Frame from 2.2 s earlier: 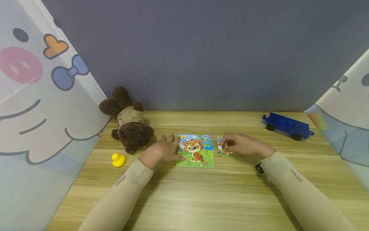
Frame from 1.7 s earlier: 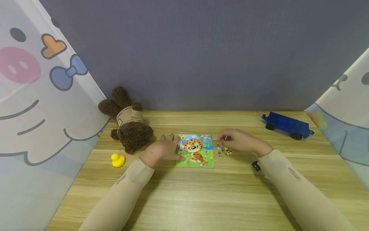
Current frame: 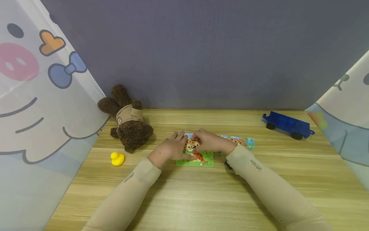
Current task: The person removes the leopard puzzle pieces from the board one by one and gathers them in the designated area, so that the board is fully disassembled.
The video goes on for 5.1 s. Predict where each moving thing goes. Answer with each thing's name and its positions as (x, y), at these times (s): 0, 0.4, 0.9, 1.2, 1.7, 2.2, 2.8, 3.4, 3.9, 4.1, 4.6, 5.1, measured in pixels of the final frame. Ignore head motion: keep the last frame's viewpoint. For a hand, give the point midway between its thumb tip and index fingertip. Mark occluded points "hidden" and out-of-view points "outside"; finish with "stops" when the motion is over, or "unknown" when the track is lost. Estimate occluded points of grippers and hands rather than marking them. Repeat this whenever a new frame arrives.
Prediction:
puzzle piece with leopard face: (194, 147) (193, 147) (194, 146) (194, 146) (193, 146) (194, 146) (194, 146) (194, 146) (201, 136) (213, 133) (236, 150) (234, 151)
right hand: (191, 148) (192, 150) (191, 150) (191, 150) (191, 150) (191, 150) (192, 150) (192, 149) (198, 139) (210, 137) (236, 148) (237, 151)

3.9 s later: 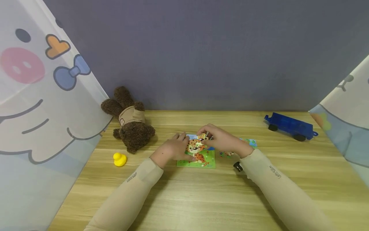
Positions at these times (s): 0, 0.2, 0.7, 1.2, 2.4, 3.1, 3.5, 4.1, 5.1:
puzzle piece with leopard face: (202, 137) (214, 134) (237, 151) (235, 152) stops
right hand: (199, 140) (211, 138) (237, 150) (238, 152) (236, 150) (228, 153) (212, 141) (202, 148) (201, 152)

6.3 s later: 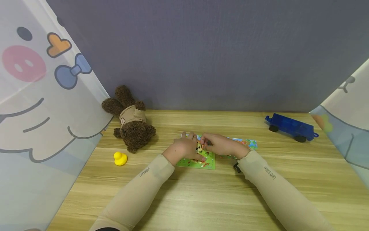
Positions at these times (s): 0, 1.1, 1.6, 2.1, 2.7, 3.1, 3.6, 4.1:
blue and green puzzle piece: (208, 148) (209, 148) (233, 145) (253, 151) (255, 158) stops
left hand: (201, 149) (201, 148) (201, 149) (201, 149) (201, 149) (201, 149) (201, 149) (204, 142)
right hand: (203, 149) (208, 142) (233, 138) (253, 146) (254, 154) (252, 153) (251, 152) (234, 145)

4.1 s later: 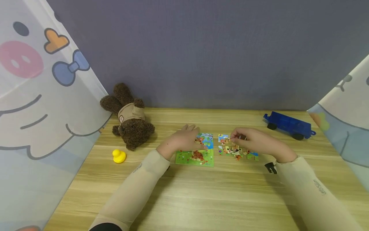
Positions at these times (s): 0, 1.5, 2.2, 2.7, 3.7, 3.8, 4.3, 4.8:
green grass corner puzzle piece: (182, 158) (183, 155) (183, 154) (182, 153) (198, 141) (205, 140) (222, 144) (225, 159)
right hand: (233, 143) (181, 157) (180, 158) (180, 155) (198, 139) (203, 138) (221, 142) (225, 158)

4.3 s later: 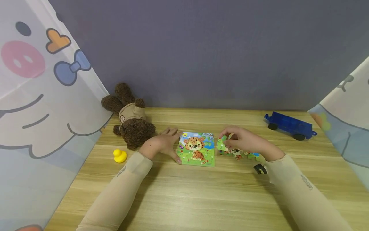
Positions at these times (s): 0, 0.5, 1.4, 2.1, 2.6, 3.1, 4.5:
green grass corner puzzle piece: (223, 144) (226, 159) (225, 164) stops
right hand: (222, 142) (226, 158) (225, 162) (206, 151) (194, 151) (192, 155) (193, 159)

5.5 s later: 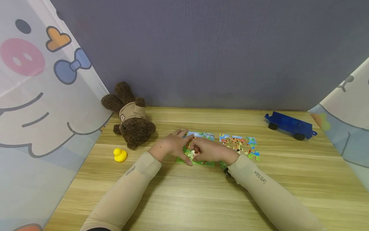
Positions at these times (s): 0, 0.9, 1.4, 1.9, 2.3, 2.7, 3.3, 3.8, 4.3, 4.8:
puzzle piece with leopard body and grass: (195, 154) (196, 155) (196, 155) (211, 147) (225, 153) (242, 162) (243, 165) stops
right hand: (194, 158) (192, 156) (192, 154) (207, 146) (223, 150) (239, 159) (241, 163) (239, 162) (235, 146) (222, 142)

